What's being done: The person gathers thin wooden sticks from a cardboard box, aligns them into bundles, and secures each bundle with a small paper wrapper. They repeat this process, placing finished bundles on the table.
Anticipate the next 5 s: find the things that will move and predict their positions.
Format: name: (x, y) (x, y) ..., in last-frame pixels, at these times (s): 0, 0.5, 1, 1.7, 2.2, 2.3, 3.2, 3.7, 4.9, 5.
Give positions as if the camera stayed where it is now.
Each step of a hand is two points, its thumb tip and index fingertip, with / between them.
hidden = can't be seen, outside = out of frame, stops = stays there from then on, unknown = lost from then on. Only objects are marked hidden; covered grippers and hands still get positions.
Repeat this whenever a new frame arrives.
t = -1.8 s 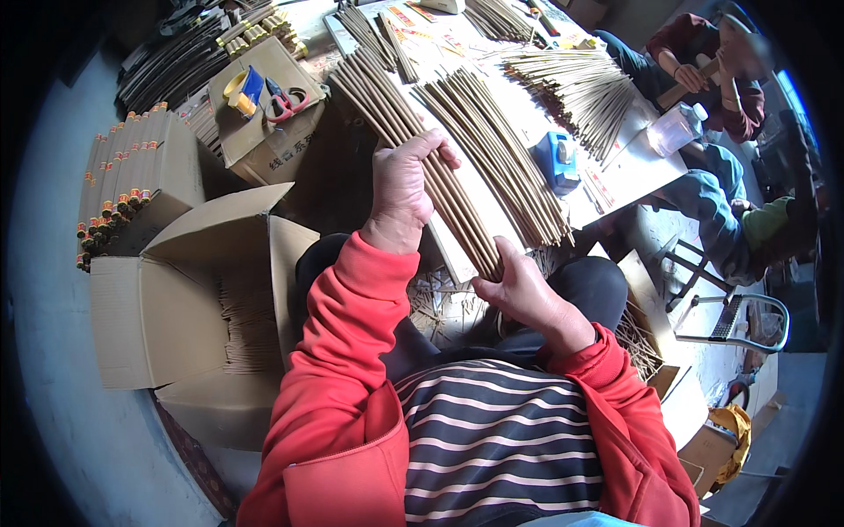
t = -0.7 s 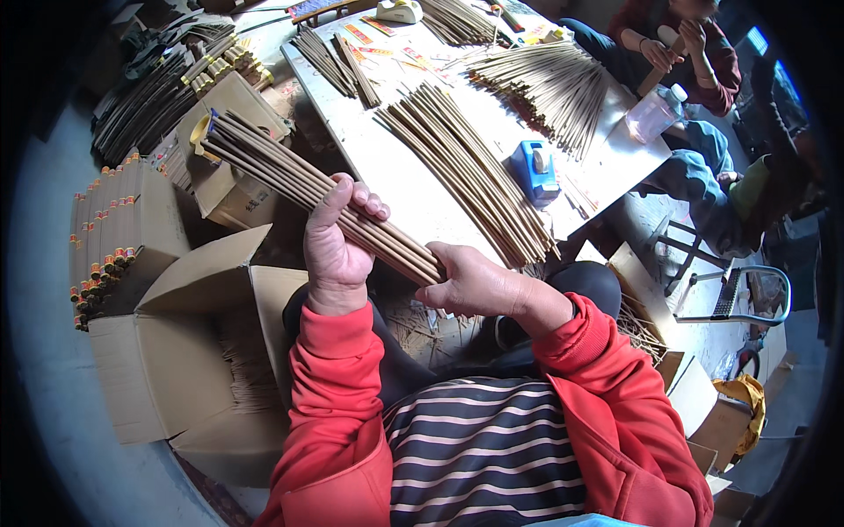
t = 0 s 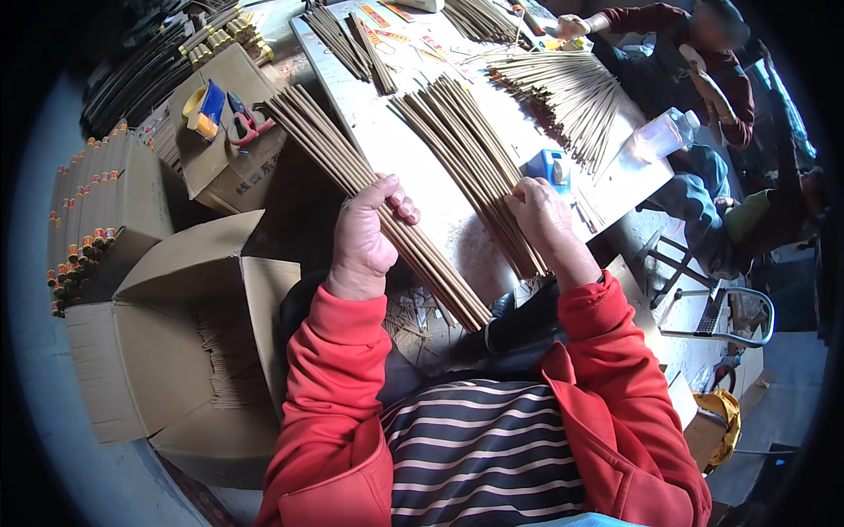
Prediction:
bundle of thin wooden sticks: (378, 207) (390, 207) (394, 206) (399, 209) (423, 219) (430, 222) (449, 217) (453, 215) stops
left hand: (390, 177)/(386, 186) (402, 179)/(398, 188) (405, 179)/(402, 189) (414, 183)/(409, 192) (439, 198)/(446, 201) (447, 199)/(455, 203) (460, 194)/(464, 196) (453, 174)/(461, 188) (452, 199)/(466, 190) (452, 198)/(465, 189)
right hand: (507, 200)/(518, 199) (504, 200)/(517, 197) (486, 213)/(503, 206) (483, 212)/(503, 211) (482, 212)/(504, 209) (481, 215)/(504, 209) (471, 214)/(503, 212) (484, 214)/(496, 214) (479, 223)/(482, 224) (475, 225)/(480, 227)

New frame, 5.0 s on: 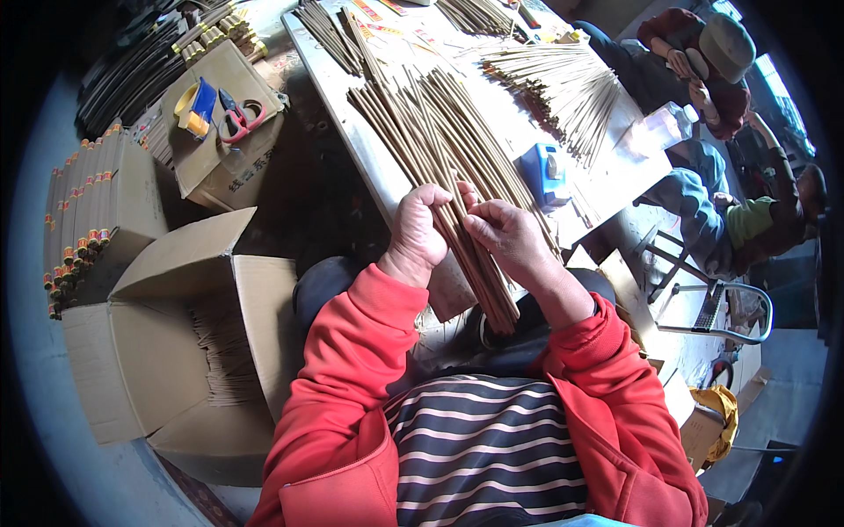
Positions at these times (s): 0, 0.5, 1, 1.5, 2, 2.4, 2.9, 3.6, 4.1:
bundle of thin wooden sticks: (446, 206) (446, 202) (445, 206) (430, 207) (415, 209) (410, 210) (419, 208) (417, 212) (412, 212)
left hand: (444, 194)/(457, 184) (455, 186)/(458, 177) (455, 185)/(459, 177) (428, 172)/(433, 174) (417, 177)/(414, 183) (415, 181)/(418, 183) (425, 182)/(428, 186) (422, 180)/(435, 182) (418, 184)/(429, 185)
right hand: (467, 221)/(472, 223) (470, 217)/(472, 228) (532, 217)/(527, 226) (675, 318)/(675, 317) (552, 257)/(556, 258) (485, 232)/(501, 230) (489, 230)/(500, 228) (482, 240)/(491, 240) (486, 211)/(497, 208)

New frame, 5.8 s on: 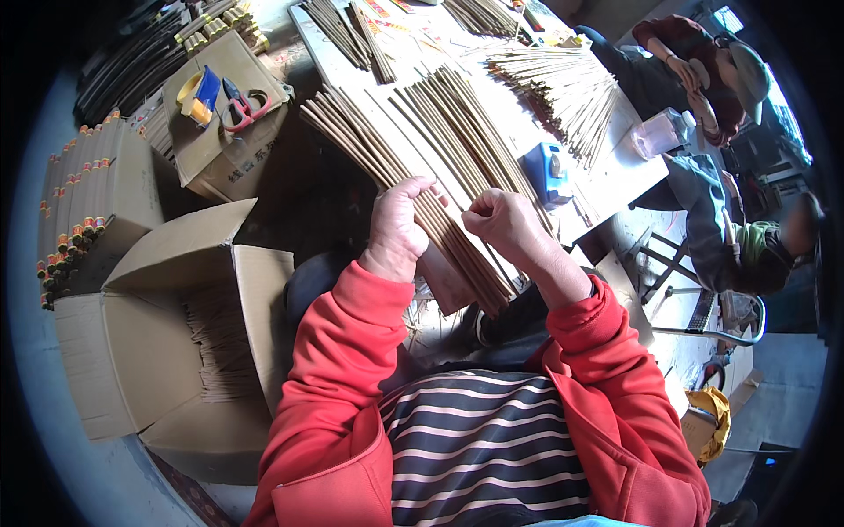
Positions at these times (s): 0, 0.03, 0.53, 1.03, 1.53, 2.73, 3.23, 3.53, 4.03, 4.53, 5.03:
bundle of thin wooden sticks: (419, 202) (419, 201) (412, 193) (401, 156) (451, 88) (472, 244) (451, 218) (470, 247) (456, 251) (435, 224) (419, 226)
left hand: (424, 178)/(433, 177) (424, 178)/(434, 176) (425, 174)/(425, 169) (443, 170)/(437, 148) (549, 102)/(519, 8) (485, 179)/(469, 129) (488, 181)/(469, 157) (491, 200)/(477, 139) (457, 177)/(439, 133) (417, 132)/(402, 113) (367, 102)/(356, 100)
right hand: (467, 218)/(476, 219) (466, 217)/(476, 218) (471, 192)/(475, 207) (437, 262)/(444, 216) (418, 205)/(418, 148) (485, 337)/(474, 306) (487, 289)/(500, 273) (483, 329)/(479, 299) (477, 335)/(472, 310) (467, 309)/(465, 284) (469, 308)/(474, 286)

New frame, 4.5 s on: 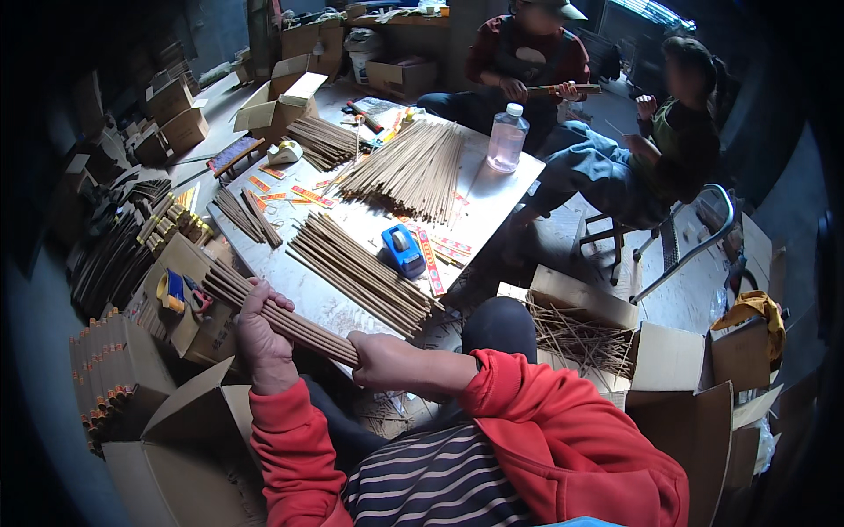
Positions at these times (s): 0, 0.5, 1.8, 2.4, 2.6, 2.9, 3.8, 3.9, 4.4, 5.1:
bundle of thin wooden sticks: (301, 329) (297, 335) (315, 358) (326, 330) (320, 324) (317, 340) (318, 340) (321, 336) (313, 333) (312, 326)
left hand: (262, 285)/(257, 276) (239, 279)/(237, 278) (223, 276)/(226, 285) (307, 293)/(307, 285) (313, 291)/(309, 295) (289, 292)/(290, 300) (293, 296)/(293, 292) (299, 294)/(297, 293) (285, 295)/(283, 295) (296, 292)/(291, 290)
right hand: (357, 376)/(352, 360) (360, 375)/(360, 359) (367, 404)/(360, 388) (361, 384)/(363, 373) (360, 377)/(359, 363) (357, 392)/(357, 378) (346, 390)/(347, 376) (354, 377)/(358, 359) (357, 376)/(360, 362) (345, 378)/(349, 363)

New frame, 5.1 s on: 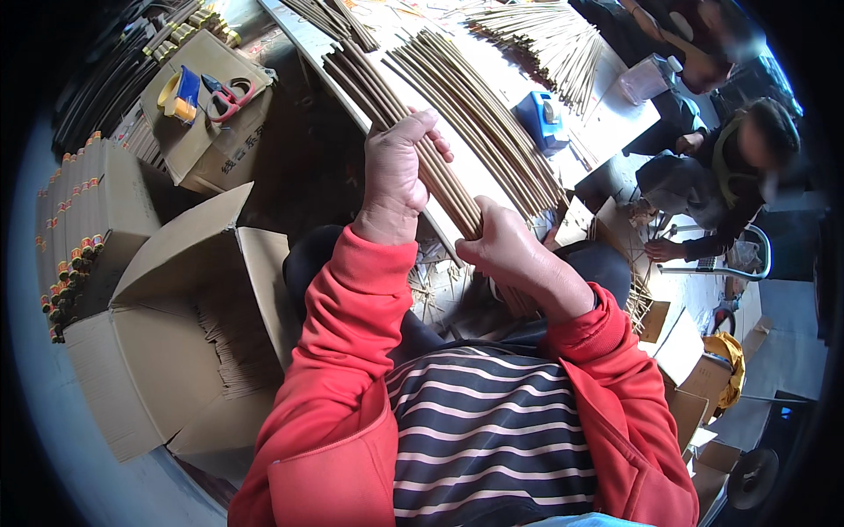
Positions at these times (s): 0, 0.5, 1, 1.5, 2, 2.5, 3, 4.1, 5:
bundle of thin wooden sticks: (434, 169) (432, 184) (434, 195) (419, 188) (426, 193) (415, 189) (415, 192) (417, 193) (430, 189)
left hand: (430, 115)/(419, 109) (428, 129)/(419, 122) (426, 137)/(422, 130) (415, 135)/(409, 136) (415, 132)/(408, 133) (400, 124)/(395, 135) (394, 119)/(392, 133) (387, 115)/(387, 126) (430, 139)/(425, 152)
right hand: (454, 252)/(462, 233) (459, 271)/(463, 255) (454, 281)/(459, 266) (448, 267)/(453, 249) (454, 277)/(455, 255) (454, 272)/(457, 254) (459, 276)/(460, 259) (463, 286)/(466, 270) (458, 278)/(462, 264)

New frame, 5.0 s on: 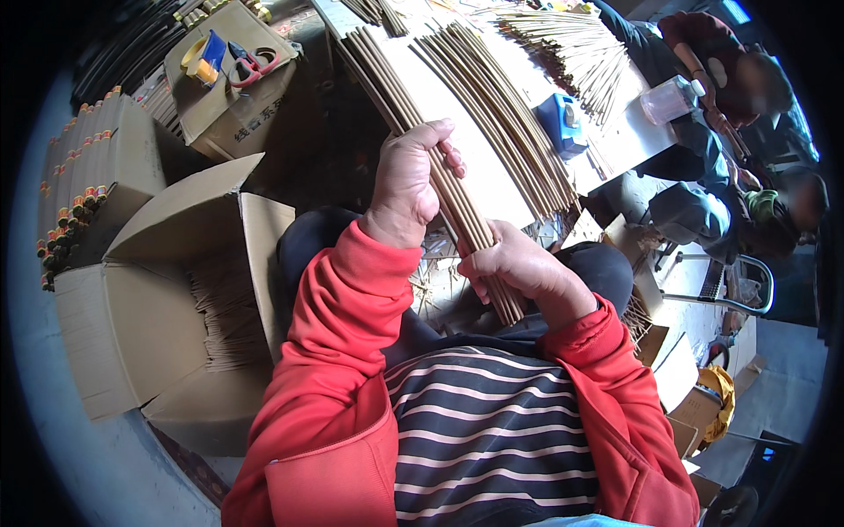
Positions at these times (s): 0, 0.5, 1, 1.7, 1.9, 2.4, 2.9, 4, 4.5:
bundle of thin wooden sticks: (442, 173) (443, 176) (395, 169) (396, 176) (392, 173) (415, 168) (416, 165) stops
left hand: (447, 122)/(440, 134) (438, 116)/(431, 125) (372, 101)/(361, 121) (375, 107)/(366, 124) (378, 106)/(368, 121) (401, 104)/(396, 120) (402, 103)/(401, 120) (388, 95)/(402, 112) (415, 108)/(412, 116)
right hand: (460, 268)/(466, 254) (462, 272)/(465, 265) (670, 510)/(653, 517) (695, 516)/outside (705, 460)/(701, 454) (500, 176)/(510, 172) (506, 166)/(517, 167) (472, 234)/(465, 199) (447, 234)/(465, 195)

